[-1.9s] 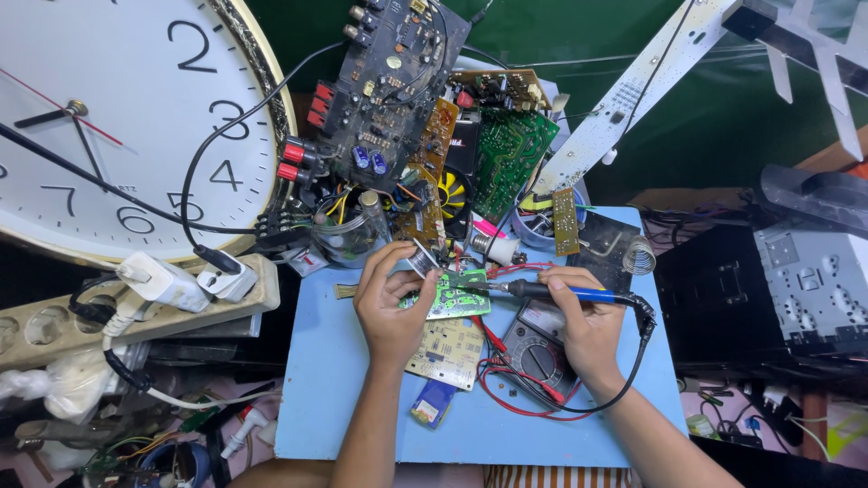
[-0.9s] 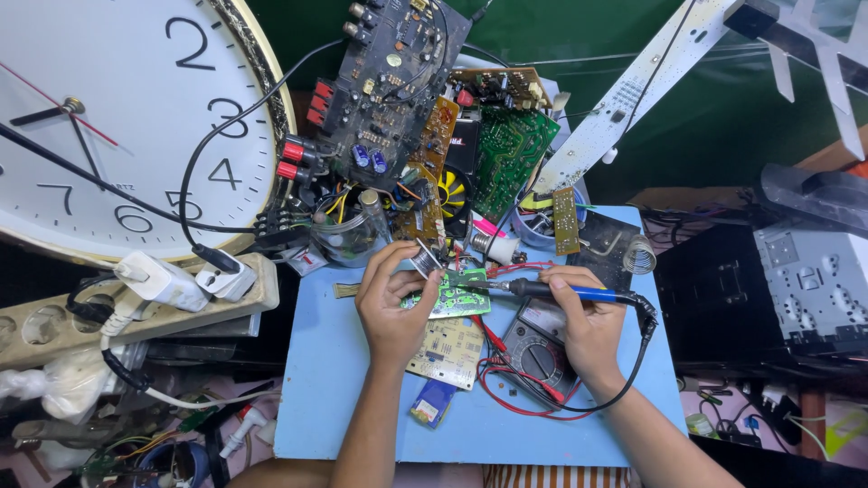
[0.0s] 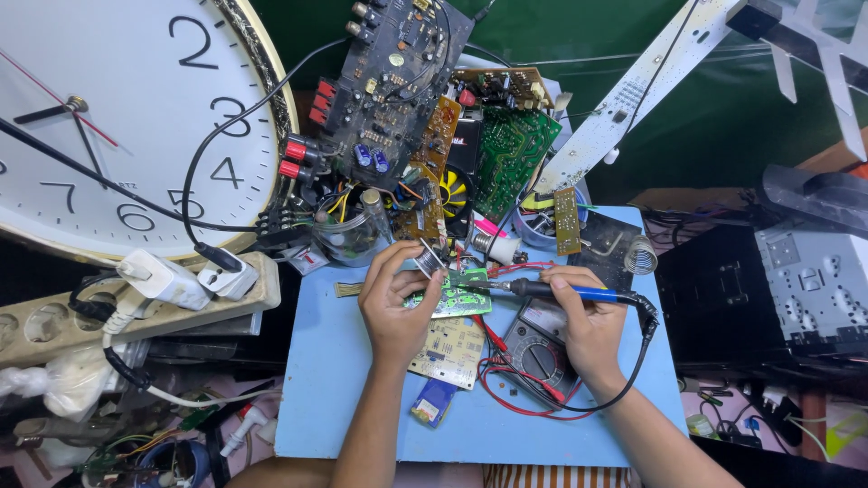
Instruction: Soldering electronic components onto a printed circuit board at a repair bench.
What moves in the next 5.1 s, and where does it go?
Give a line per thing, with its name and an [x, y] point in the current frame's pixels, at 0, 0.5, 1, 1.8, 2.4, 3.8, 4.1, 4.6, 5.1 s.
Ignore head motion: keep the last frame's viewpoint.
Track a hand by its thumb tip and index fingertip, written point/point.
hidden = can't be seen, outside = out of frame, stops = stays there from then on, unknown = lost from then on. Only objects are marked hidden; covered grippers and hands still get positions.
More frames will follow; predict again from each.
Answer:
blue soldering iron: [552, 290] [552, 290] [554, 291] [553, 290] [558, 287] [569, 284] stops
right hand: [554, 278]/[544, 284] [556, 278]/[545, 284] [556, 278]/[546, 284] [557, 279]/[548, 284] [565, 274]/[554, 281] [570, 262]/[565, 281] stops

